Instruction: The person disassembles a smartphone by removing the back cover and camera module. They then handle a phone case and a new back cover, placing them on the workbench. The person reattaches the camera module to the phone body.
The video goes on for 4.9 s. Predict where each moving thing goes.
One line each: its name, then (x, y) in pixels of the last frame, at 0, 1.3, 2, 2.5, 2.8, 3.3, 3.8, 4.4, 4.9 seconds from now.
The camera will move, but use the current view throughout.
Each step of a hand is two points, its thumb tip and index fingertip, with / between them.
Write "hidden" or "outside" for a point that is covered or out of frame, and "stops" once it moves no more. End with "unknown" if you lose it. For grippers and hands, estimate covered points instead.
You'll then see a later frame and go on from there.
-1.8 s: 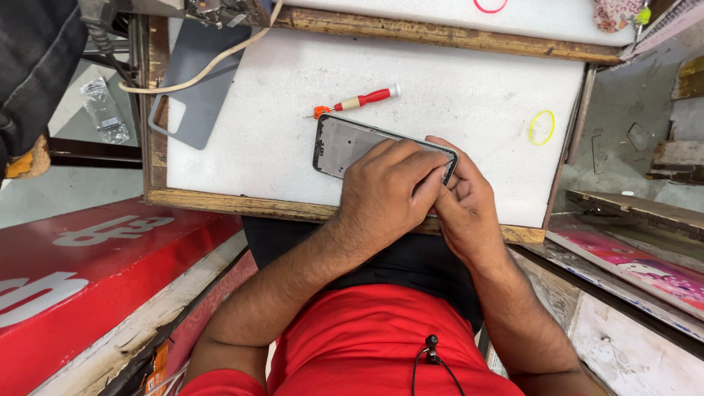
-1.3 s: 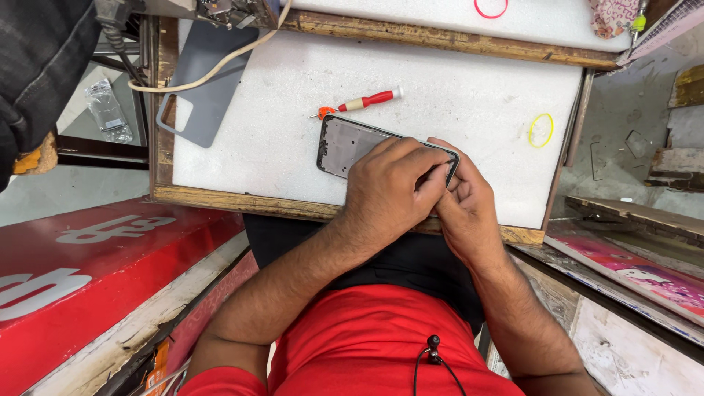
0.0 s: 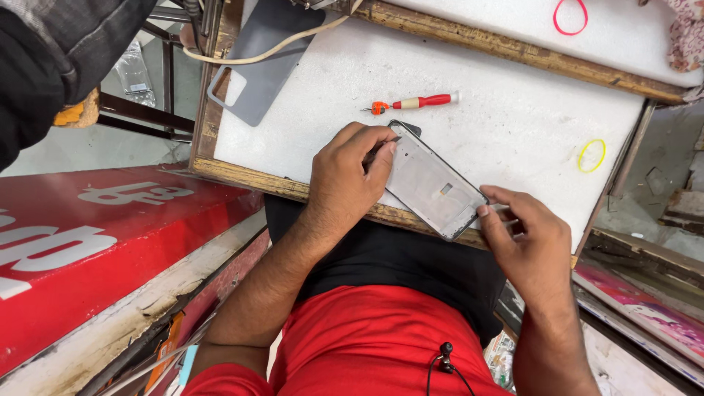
mint green phone body: (431, 185) (521, 173) (487, 162) (478, 142) (470, 167) (467, 154) (451, 154) stops
square camera module cover: (410, 129) (410, 129) (406, 148) (401, 152) (398, 154) (391, 159) (444, 209) (432, 212) (444, 211)
thin metal blade: (394, 139) (333, 122) (312, 126) stops
left hand: (391, 148)/(389, 136) (331, 129)/(322, 114) (402, 163)/(398, 125) outside (422, 273)/(440, 252) (384, 182)/(380, 134) (422, 226)/(426, 182) (437, 244)/(433, 187) (425, 220)/(432, 182)
right hand: (482, 211)/(488, 187) (578, 205)/(584, 191) (493, 217)/(498, 200) (458, 187)/(494, 121) (485, 163)/(516, 112) (479, 201)/(491, 157) (464, 232)/(452, 210) (431, 236)/(419, 246) (436, 227)/(450, 224)

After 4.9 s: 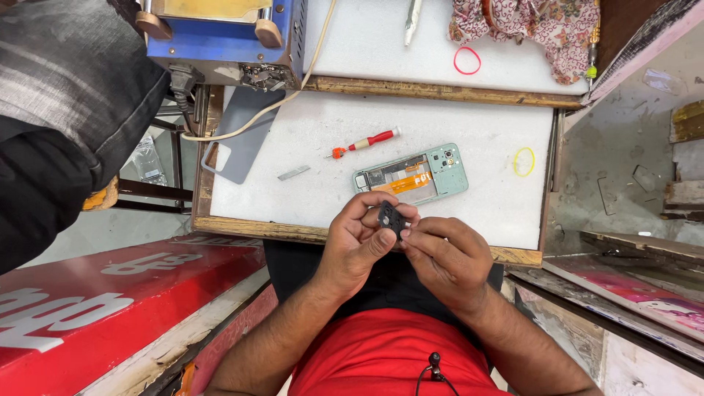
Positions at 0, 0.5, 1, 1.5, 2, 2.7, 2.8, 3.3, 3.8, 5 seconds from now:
square camera module cover: (392, 219) (399, 206) (419, 214) (422, 221) (425, 199) (443, 227) (443, 233) (413, 217) (413, 231) (393, 191)
left hand: (388, 232)/(394, 202) (406, 222)/(390, 186) (417, 233)/(409, 195) (418, 238)/(414, 205) (423, 218)/(417, 182) (428, 234)/(440, 212) (426, 240)/(442, 217) (404, 234)/(406, 199) (405, 245)/(404, 214) (391, 210)/(383, 177)
right hand: (402, 238)/(409, 232) (423, 228)/(420, 218) (436, 221)/(429, 223) (441, 230)/(438, 231) (483, 213)/(481, 212) (457, 238)/(457, 231) (458, 242)/(457, 237) (484, 281)/(484, 282) (433, 241)/(436, 236) (396, 302)/(378, 282)

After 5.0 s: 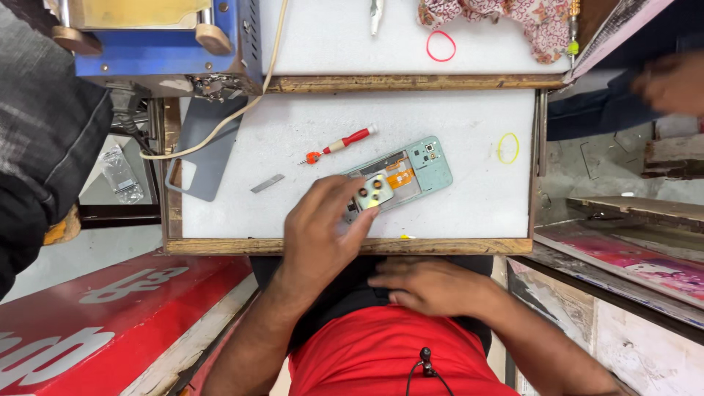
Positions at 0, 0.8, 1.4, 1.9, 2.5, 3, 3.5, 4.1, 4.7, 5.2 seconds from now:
mint green phone body: (396, 176) (396, 176) (396, 176) (396, 176) (396, 176) (396, 176) (393, 177) (387, 179) (387, 178) (373, 176)
square camera module cover: (373, 191) (428, 152) (430, 149) (429, 149) (427, 148) (424, 152) (424, 152) (424, 161) (423, 154) (407, 149)
gray phone back cover: (206, 147) (206, 147) (206, 147) (206, 147) (206, 147) (206, 147) (206, 147) (206, 147) (206, 147) (202, 130)
red screwdriver: (340, 144) (340, 144) (340, 144) (340, 144) (340, 144) (306, 137) (270, 136) stops
left hand: (373, 212)/(360, 179) (427, 171)/(418, 139) (422, 166)/(422, 137) (417, 162)/(418, 142) (414, 174)/(417, 150) (294, 155)/(286, 142) (383, 219)/(377, 175) (373, 216)/(362, 185) (376, 214)/(364, 171) (224, 184)/(180, 156)
right hand: (390, 300)/(370, 282) (450, 171)/(447, 147) (446, 171)/(443, 150) (446, 170)/(443, 146) (439, 173)/(436, 152) (441, 171)/(440, 148) (444, 171)/(456, 130) (421, 160)/(414, 152) (423, 159)/(425, 131) (454, 143)/(452, 126)

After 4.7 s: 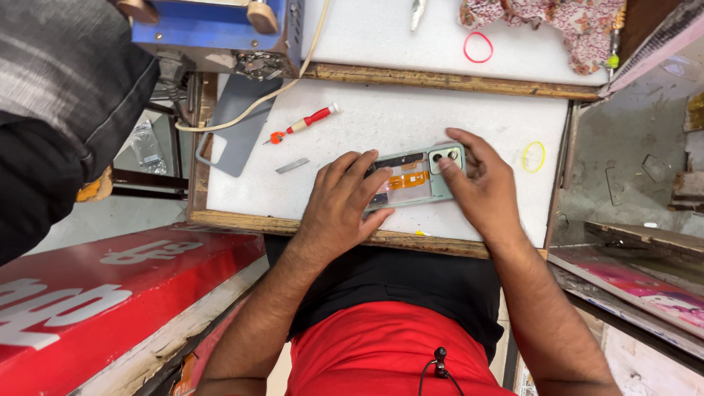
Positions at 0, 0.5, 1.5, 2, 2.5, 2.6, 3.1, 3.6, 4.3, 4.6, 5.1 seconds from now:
square camera module cover: (444, 160) (430, 155) stops
gray phone back cover: (238, 124) (235, 112) (370, 220) (510, 164) (523, 149) (521, 151) (510, 154) (512, 151) (364, 242) (338, 230) (350, 231)
red screwdriver: (303, 124) (303, 124) (303, 124) (299, 123) (258, 121) stops
left hand: (391, 212)/(387, 168) (249, 166)/(212, 133) (321, 267)/(323, 223) (284, 133)/(273, 114) (289, 171)/(282, 167) (270, 141)/(263, 140) outside outside (376, 248)/(385, 240) (384, 247)/(388, 250) (409, 246)/(411, 247)
right hand: (444, 164)/(449, 138) (477, 152)/(477, 135) (441, 242)/(436, 243) (554, 184)/(533, 167) (558, 182)/(544, 159) (557, 183)/(543, 162) (546, 183)/(531, 163) (547, 180)/(534, 160) (416, 255)/(407, 251) (405, 249)/(403, 254) (430, 249)/(421, 247)

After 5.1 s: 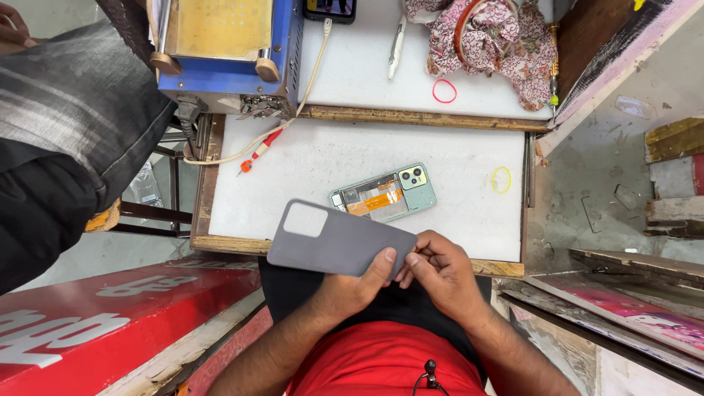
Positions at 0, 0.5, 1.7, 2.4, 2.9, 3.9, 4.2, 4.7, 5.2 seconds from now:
gray phone back cover: (341, 242) (358, 251) (355, 246) (363, 262) (321, 231) (379, 250) (382, 270) (362, 253) (373, 272)
left hand: (393, 251)/(396, 254) (414, 255)/(419, 267) (407, 257)/(411, 269) (410, 262)/(412, 257) (378, 228)/(384, 216) (399, 250)/(404, 238) (405, 257)/(415, 240) (396, 239)/(413, 245) (410, 256)/(418, 253)
right hand: (414, 257)/(406, 256) (430, 261)/(422, 259) (421, 264)/(415, 262) (426, 257)/(419, 272) (389, 281)/(390, 285) (427, 233)/(418, 239) (482, 215)/(469, 224) (415, 249)/(410, 248) (439, 239)/(420, 240)

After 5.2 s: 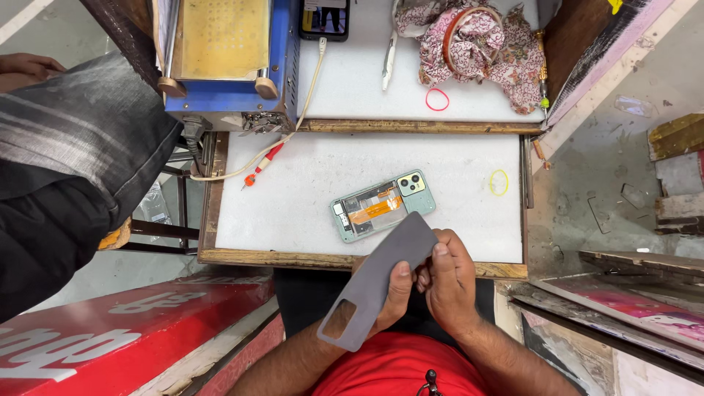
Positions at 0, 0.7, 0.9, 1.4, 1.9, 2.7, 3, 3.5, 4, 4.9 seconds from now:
gray phone back cover: (376, 280) (367, 270) (374, 271) (369, 255) (376, 260) (357, 232) (363, 232) (329, 220) (355, 236) (358, 237)
left hand: (410, 262)/(418, 259) (396, 257)/(404, 242) (405, 256)/(420, 257) (398, 245)/(414, 252) (407, 257)/(416, 264) (402, 246)/(402, 243) (407, 248)/(407, 242) (385, 244)/(388, 249) (408, 257)/(412, 266) (409, 254)/(418, 264)
right hand: (441, 245)/(422, 248) (415, 263)/(409, 246) (437, 246)/(416, 259) (470, 227)/(448, 237) (458, 234)/(443, 243) (430, 244)/(421, 245) (426, 239)/(429, 239) (422, 255)/(421, 259) (421, 248)/(412, 257) (424, 257)/(416, 260)

